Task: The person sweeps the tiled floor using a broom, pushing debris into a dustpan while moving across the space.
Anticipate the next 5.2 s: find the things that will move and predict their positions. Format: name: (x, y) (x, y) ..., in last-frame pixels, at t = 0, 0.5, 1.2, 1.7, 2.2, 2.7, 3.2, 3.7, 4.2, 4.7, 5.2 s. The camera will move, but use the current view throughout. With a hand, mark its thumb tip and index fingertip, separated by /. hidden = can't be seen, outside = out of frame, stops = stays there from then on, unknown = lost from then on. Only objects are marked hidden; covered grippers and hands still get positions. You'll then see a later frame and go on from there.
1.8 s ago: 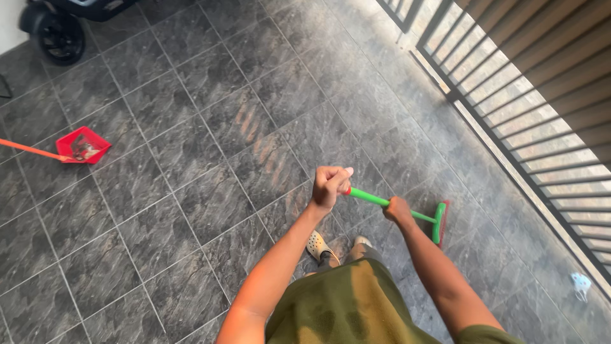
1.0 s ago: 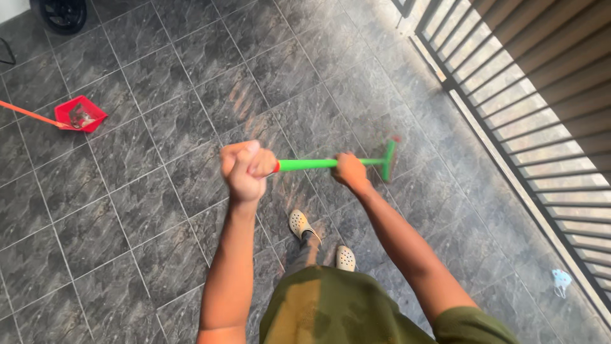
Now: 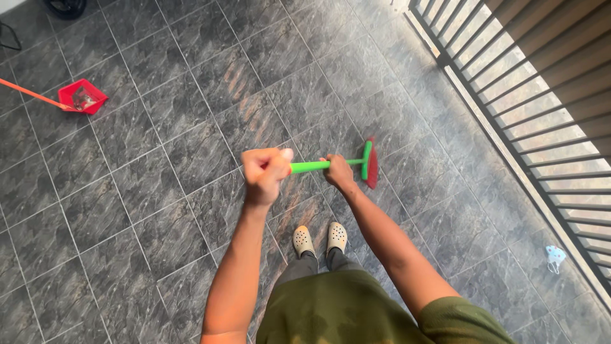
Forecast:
green broom with red bristles: (340, 164) (412, 187) (384, 138) (426, 106) (426, 77) (444, 57) (449, 75) outside (441, 40) outside (411, 13)
left hand: (285, 153)/(273, 177) (344, 141)/(330, 160) (319, 75)/(304, 98) (372, 29)/(365, 48) (386, 31)/(375, 50) outside outside/(408, 5) outside outside outside outside
right hand: (320, 158)/(326, 164) (390, 184)/(392, 185) (361, 143)/(362, 142) (401, 121)/(403, 123) (397, 96)/(398, 95) (406, 80)/(410, 84) (416, 92)/(421, 96) (385, 32)/(385, 32) (414, 62)/(418, 65) (341, 6)/(342, 9) (386, 46)/(389, 49)

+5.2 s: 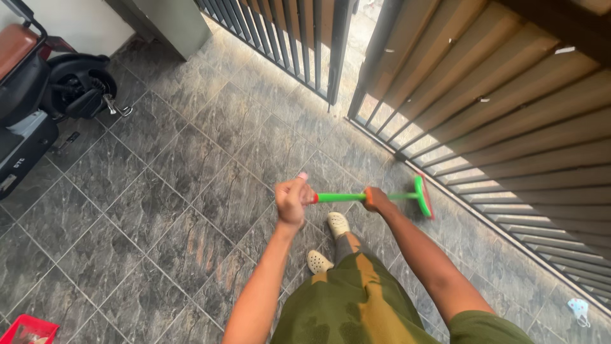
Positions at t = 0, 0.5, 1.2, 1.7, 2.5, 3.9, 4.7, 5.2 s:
green broom with red bristles: (378, 197) (326, 166) (354, 179) (295, 158) (307, 141) (242, 115) (210, 80) (185, 103)
left hand: (300, 175)/(294, 198) (264, 170)/(260, 197) (273, 147)/(270, 166) (207, 141)/(201, 164) (230, 137)/(235, 158) (161, 123)/(175, 143) (105, 82)/(125, 105) (102, 107)/(118, 129)
right hand: (358, 199)/(362, 200) (309, 176)/(312, 176) (334, 183)/(340, 185) (284, 167)/(286, 166) (304, 153)/(309, 152) (244, 138)/(248, 134) (223, 112)/(229, 108) (196, 124)/(197, 123)

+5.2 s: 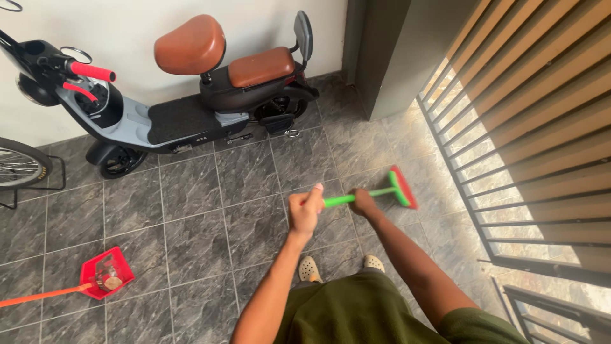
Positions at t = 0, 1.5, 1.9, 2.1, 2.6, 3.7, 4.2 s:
green broom with red bristles: (365, 196) (337, 166) (383, 155) (375, 164) (309, 163) (270, 199) (361, 232)
left hand: (318, 187)/(317, 212) (272, 173)/(279, 183) (327, 165)/(336, 184) (342, 182)/(347, 204) (240, 174)/(250, 201) (165, 203)/(168, 230) (293, 231)/(293, 250)
right hand: (346, 197)/(345, 195) (318, 182)/(318, 177) (363, 170)/(365, 167) (363, 179)/(359, 170) (300, 176)/(302, 175) (269, 203)/(275, 202) (347, 229)/(354, 226)

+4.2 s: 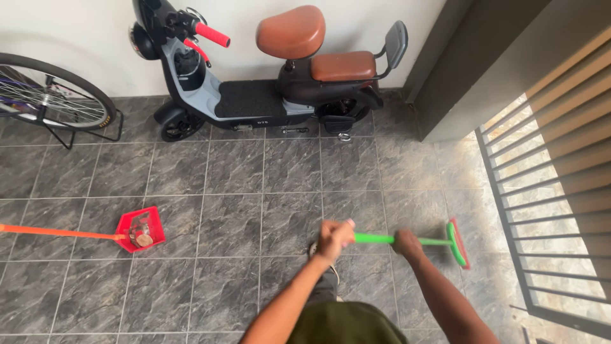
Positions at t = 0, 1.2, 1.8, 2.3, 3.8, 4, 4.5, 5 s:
green broom with red bristles: (409, 241) (373, 277) (247, 261) (316, 285) outside outside (176, 317) outside
left hand: (350, 223)/(347, 242) (313, 270)/(307, 292) (136, 283)/(139, 311) (232, 269)/(226, 292) outside (189, 339)/outside (16, 343)/outside (150, 322)/(139, 340)
right hand: (387, 238)/(394, 237) (355, 273)/(360, 270) (253, 254)/(252, 252) (311, 273)/(317, 272) (305, 338)/(313, 337) (270, 329)/(273, 327) (205, 291)/(210, 290) (237, 322)/(244, 322)

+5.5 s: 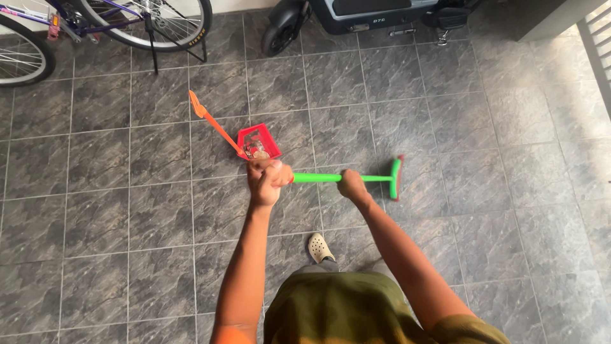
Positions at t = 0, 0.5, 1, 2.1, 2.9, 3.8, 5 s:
green broom with red bristles: (351, 179) (427, 232) (344, 157) (330, 143) (344, 147) (295, 118) (319, 140)
left hand: (275, 160)/(264, 181) (391, 202)/(379, 215) (286, 142)/(278, 158) (274, 122)/(264, 146) (296, 106)/(282, 123) (221, 97)/(216, 119) (249, 131)/(254, 139)
right hand: (337, 178)/(341, 178) (403, 222)/(412, 223) (328, 159)/(329, 160) (315, 151)/(313, 149) (336, 150)/(345, 148) (302, 131)/(303, 133) (324, 146)/(325, 146)

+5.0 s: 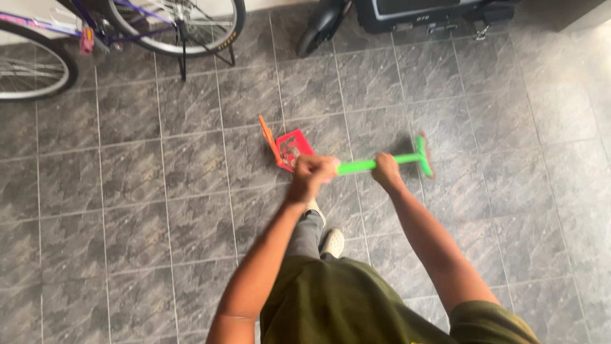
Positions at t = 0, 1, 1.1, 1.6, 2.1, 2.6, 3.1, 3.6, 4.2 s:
green broom with red bristles: (384, 162) (352, 97) (373, 94) (372, 103) (309, 100) (318, 104) (320, 159) (390, 161) (295, 170)
left hand: (331, 165)/(334, 172) (291, 40)/(280, 77) (320, 50)/(315, 83) (337, 90)/(345, 113) (259, 124)/(279, 152) (322, 135)/(334, 156) (247, 190)/(258, 220) (337, 164)/(340, 188) (217, 201)/(231, 236)
right hand: (375, 161)/(376, 161) (337, 108)/(339, 111) (361, 105)/(359, 106) (360, 118)/(363, 115) (299, 124)/(303, 122) (315, 126)/(312, 125) (310, 168)/(312, 168) (380, 165)/(380, 163) (287, 171)/(289, 171)

